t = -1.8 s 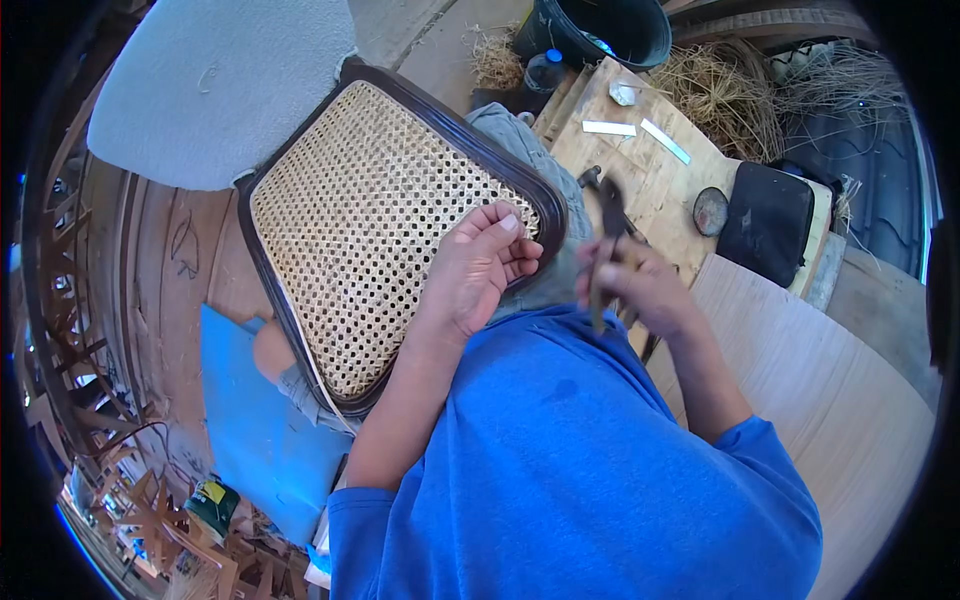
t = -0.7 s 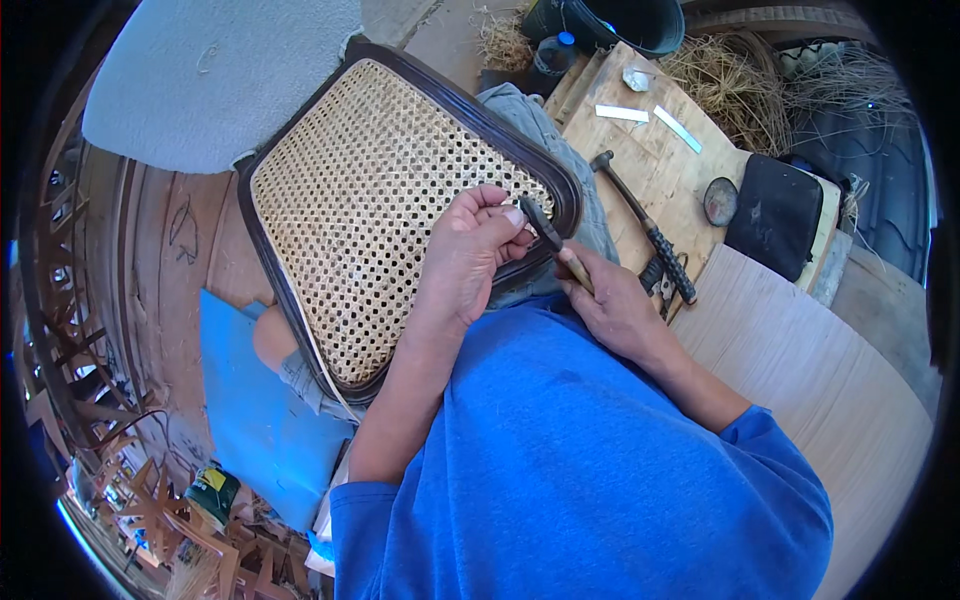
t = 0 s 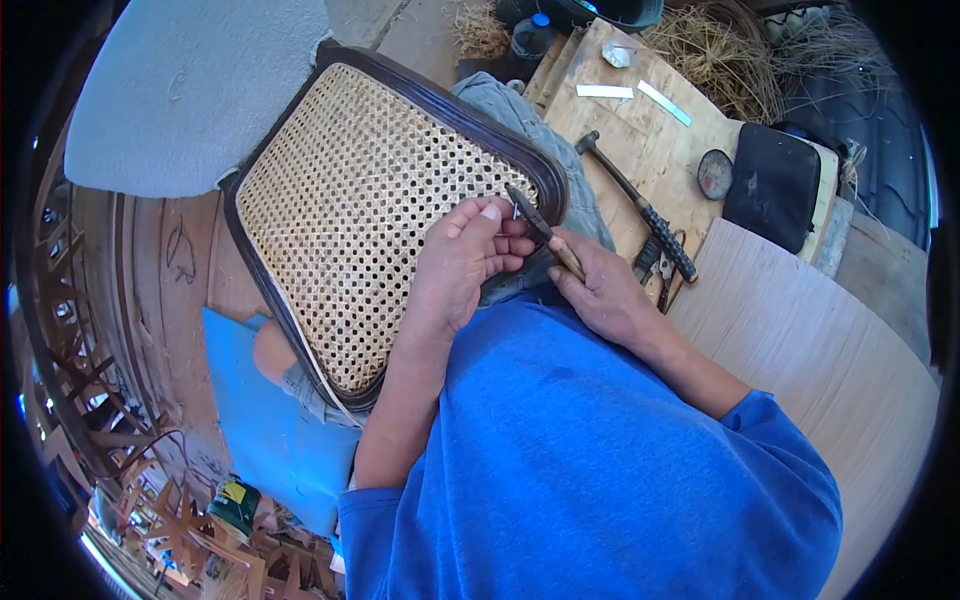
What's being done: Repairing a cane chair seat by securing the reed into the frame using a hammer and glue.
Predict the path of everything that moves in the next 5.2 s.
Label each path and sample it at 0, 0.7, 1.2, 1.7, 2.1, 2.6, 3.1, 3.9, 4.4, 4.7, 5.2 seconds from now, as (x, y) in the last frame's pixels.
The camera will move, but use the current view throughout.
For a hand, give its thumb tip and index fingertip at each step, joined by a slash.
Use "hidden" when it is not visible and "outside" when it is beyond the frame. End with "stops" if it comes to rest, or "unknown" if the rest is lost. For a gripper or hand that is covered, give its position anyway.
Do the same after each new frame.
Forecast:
ball-peen hammer with dark wrapped handle: (639, 202) (639, 202) (639, 202) (639, 202) (639, 202) hidden hidden (696, 185) (433, 162) (438, 176) (346, 215)
cutting pliers with yellowish handles: (545, 229) (577, 272) (597, 238) (598, 246) hidden hidden hidden hidden hidden hidden hidden
left hand: (499, 210)/(512, 213) (585, 181)/(582, 186) (593, 182)/(588, 181) (558, 233)/(549, 226) (502, 218)/(490, 198) (458, 200)/(443, 175) (241, 246)/(239, 244) (254, 248)/(252, 247) stops
right hand: (553, 275)/(548, 232) (570, 249)/(572, 249) (578, 229)/(582, 242) (637, 218)/(634, 209) (531, 204)/(536, 211) (483, 171)/(485, 195) (671, 158)/(673, 154) (694, 135)/(698, 129) (425, 194)/(446, 191) (430, 207)/(444, 195) (333, 246)/(342, 221)

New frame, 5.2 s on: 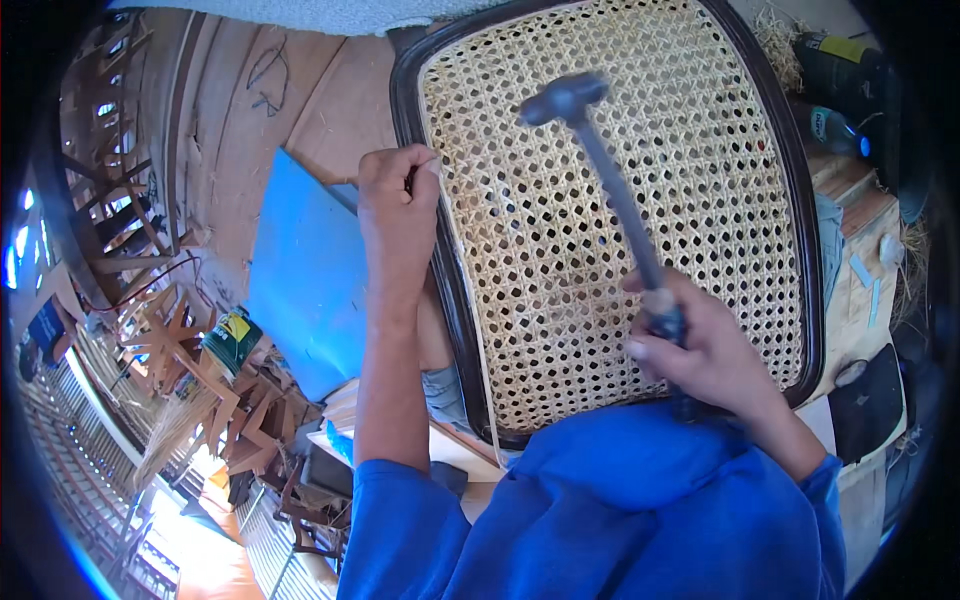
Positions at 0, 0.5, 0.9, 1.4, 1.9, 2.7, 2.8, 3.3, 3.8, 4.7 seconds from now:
ball-peen hammer with dark wrapped handle: (642, 255) (539, 250) (556, 237) (574, 238) (565, 245) (555, 238) (566, 239) (553, 250) (549, 252) (587, 226)
left hand: (431, 166)/(427, 154) (435, 163)/(430, 150) (437, 164)/(432, 151) (430, 163)/(429, 147) (434, 160)/(431, 146) (431, 160)/(433, 145) (422, 167)/(430, 151) (434, 165)/(428, 151) (438, 161)/(429, 152) (430, 109)/(440, 98)
right hand: (638, 336)/(639, 267) (533, 286)/(548, 282) (550, 284)/(564, 283) (567, 280)/(577, 276) (556, 289)/(574, 278) (545, 286)/(555, 283) (551, 284)/(567, 287) (545, 297)/(559, 294) (539, 293)/(554, 293) (564, 282)/(584, 273)

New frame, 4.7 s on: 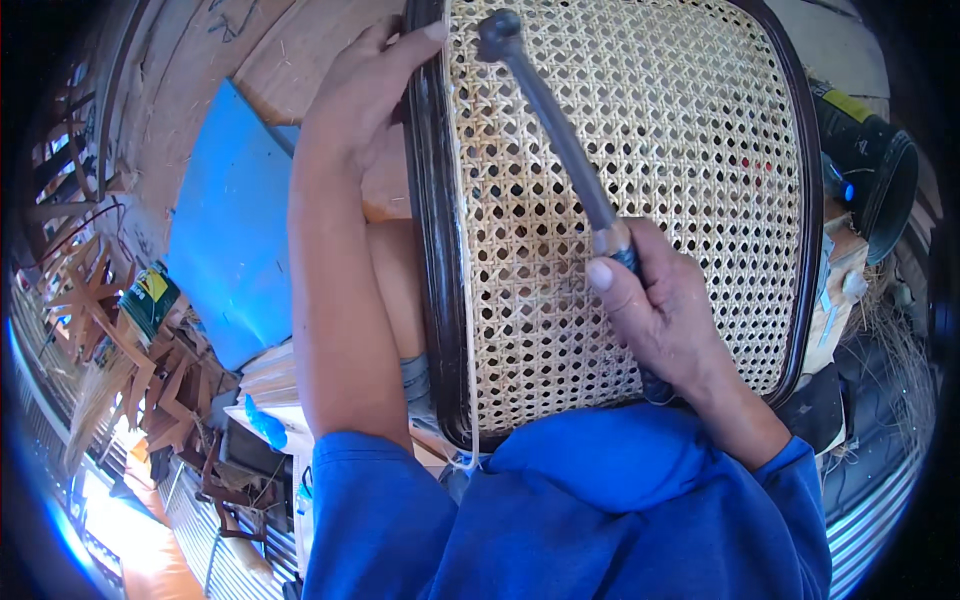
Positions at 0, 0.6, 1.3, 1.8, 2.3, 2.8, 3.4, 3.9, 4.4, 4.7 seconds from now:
ball-peen hammer with dark wrapped handle: (595, 207) (598, 214) (565, 228) (559, 227) (556, 232) (555, 233) (564, 237) (532, 240) (546, 236) (532, 241)
dark wooden chair with woven cane panel: (622, 187) (630, 193) (630, 193) (630, 193) (621, 201) (616, 209) stops
left hand: (440, 36)/(445, 31) (428, 103)/(431, 88) (428, 104)/(429, 86) (398, 100)/(422, 73) (389, 38)/(438, 57) (394, 38)/(439, 69) stops
right hand: (586, 270)/(598, 260) (592, 268)/(602, 252) (567, 284)/(554, 283) (561, 283)/(556, 284) (549, 285)/(552, 284) (540, 285)/(543, 287) (548, 290)/(541, 292) (526, 270)/(527, 277) (539, 275)/(534, 285) (532, 272)/(529, 279)

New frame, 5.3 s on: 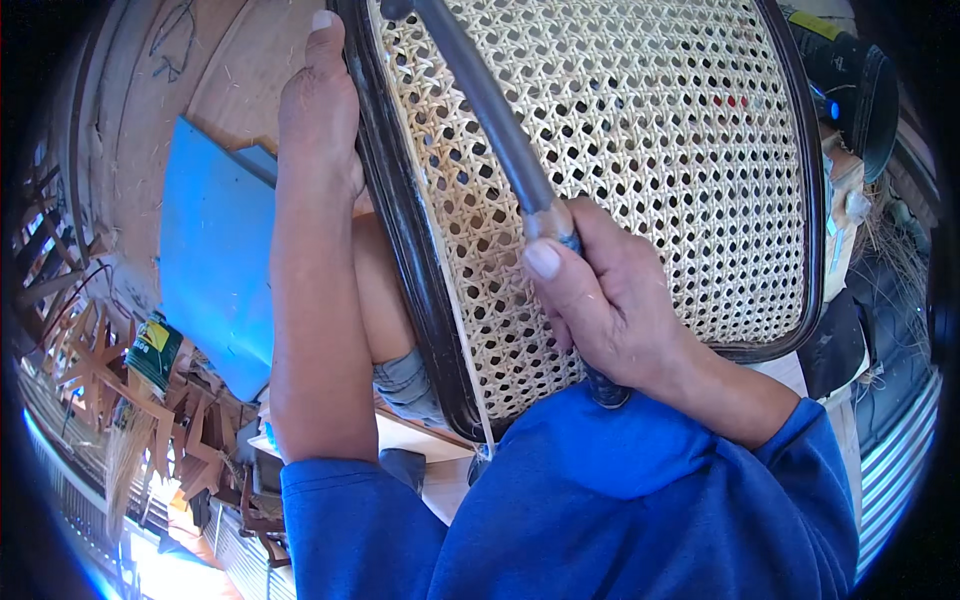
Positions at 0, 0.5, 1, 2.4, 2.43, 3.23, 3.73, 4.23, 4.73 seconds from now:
ball-peen hammer with dark wrapped handle: (534, 192) (544, 180) (546, 179) (532, 129) (522, 140) (530, 137) (514, 114) (623, 186) (630, 187)
dark wooden chair with woven cane panel: (597, 157) (596, 155) (597, 154) (597, 130) (597, 131) (594, 126) (597, 123) (605, 153) (626, 157)
left hand: (326, 23)/(381, 47) (328, 27)/(379, 46) (328, 28)/(379, 52) (381, 46)/(389, 46) (379, 47)/(388, 46) (291, 38)/(380, 38) (280, 34)/(379, 37) outside/(339, 20) (368, 9)/(320, 23)
right hand: (533, 245)/(530, 250) (531, 243)/(544, 251) (532, 236)/(546, 241) (526, 167)/(542, 175) (521, 169)/(538, 177) (522, 164)/(539, 176) (512, 131)/(535, 145) (611, 203)/(613, 214) (622, 192)/(614, 207)

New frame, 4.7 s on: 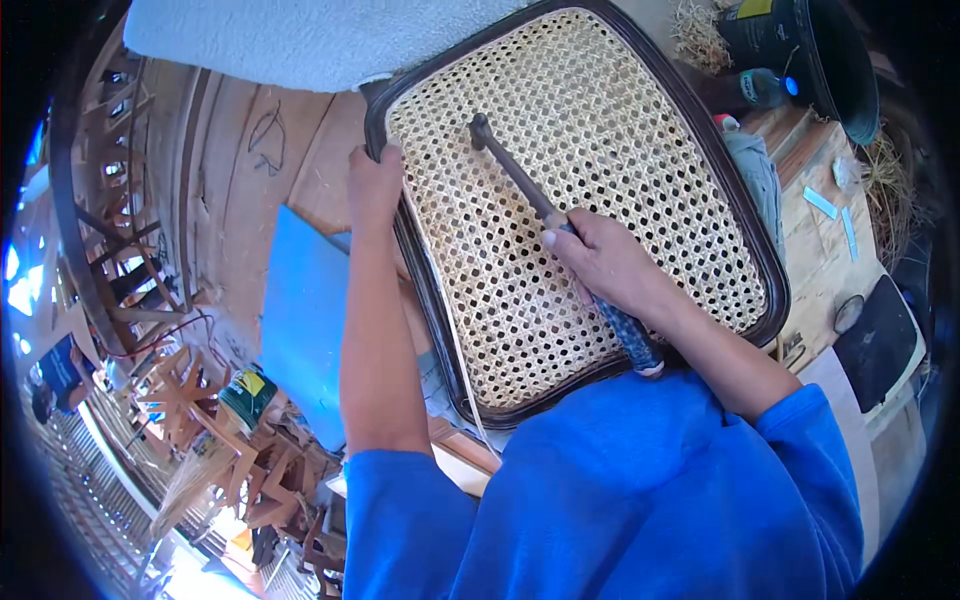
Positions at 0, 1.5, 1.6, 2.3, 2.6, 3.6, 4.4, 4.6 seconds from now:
ball-peen hammer with dark wrapped handle: (561, 229) (514, 263) (508, 257) (513, 258) (510, 257) (799, 333) (781, 352) (778, 342)
dark wooden chair with woven cane panel: (570, 210) (579, 214) (579, 215) (579, 224) (577, 222) (512, 216) (499, 201) (501, 199)
left hand: (396, 145)/(373, 152) (421, 218)/(430, 217) (422, 218)/(429, 218) (420, 221)/(423, 226) (418, 222)/(421, 226) (380, 192)/(401, 202) (362, 184)/(389, 188) (354, 182)/(386, 178)
right hand: (547, 234)/(559, 247) (494, 269)/(519, 268) (491, 267)/(513, 264) (493, 268)/(518, 266) (490, 265)/(510, 257) (787, 337)/(797, 344) (767, 350)/(772, 355) (761, 345)/(772, 345)

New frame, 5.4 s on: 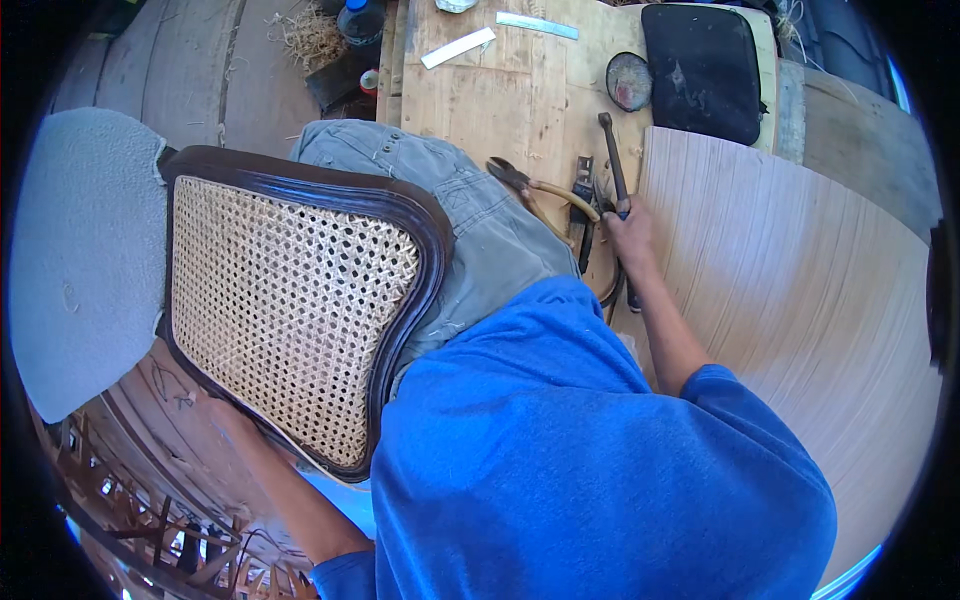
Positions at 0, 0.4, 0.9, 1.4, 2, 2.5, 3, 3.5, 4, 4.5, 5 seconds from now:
ball-peen hammer with dark wrapped handle: (622, 204) (615, 222) (571, 245) (521, 203) (570, 155) (271, 316) (275, 336) (280, 342) (272, 341) (261, 358) (269, 366)
dark wooden chair with woven cane panel: (285, 304) (279, 306) (273, 304) (281, 303) (330, 274) (295, 307) stops
small knife with dark handle: hidden hidden hidden hidden hidden (245, 335) (224, 402) (237, 400) stops
left hand: (190, 387)/(214, 366) (198, 393)/(213, 369) (195, 391)/(217, 367) (196, 389)/(208, 373) (220, 405)/(230, 385) (248, 383)/(247, 349) (233, 415)/(248, 412) (246, 404)/(252, 410) stops
right hand: (612, 213)/(622, 209) (596, 233)/(610, 231) (563, 260)/(572, 251) (519, 222)/(537, 215) (559, 181)/(571, 180) (288, 367)/(299, 336) (285, 371)/(276, 343) (295, 368)/(279, 337) (277, 362)/(268, 335) (276, 379)/(250, 345) (280, 380)/(272, 362)

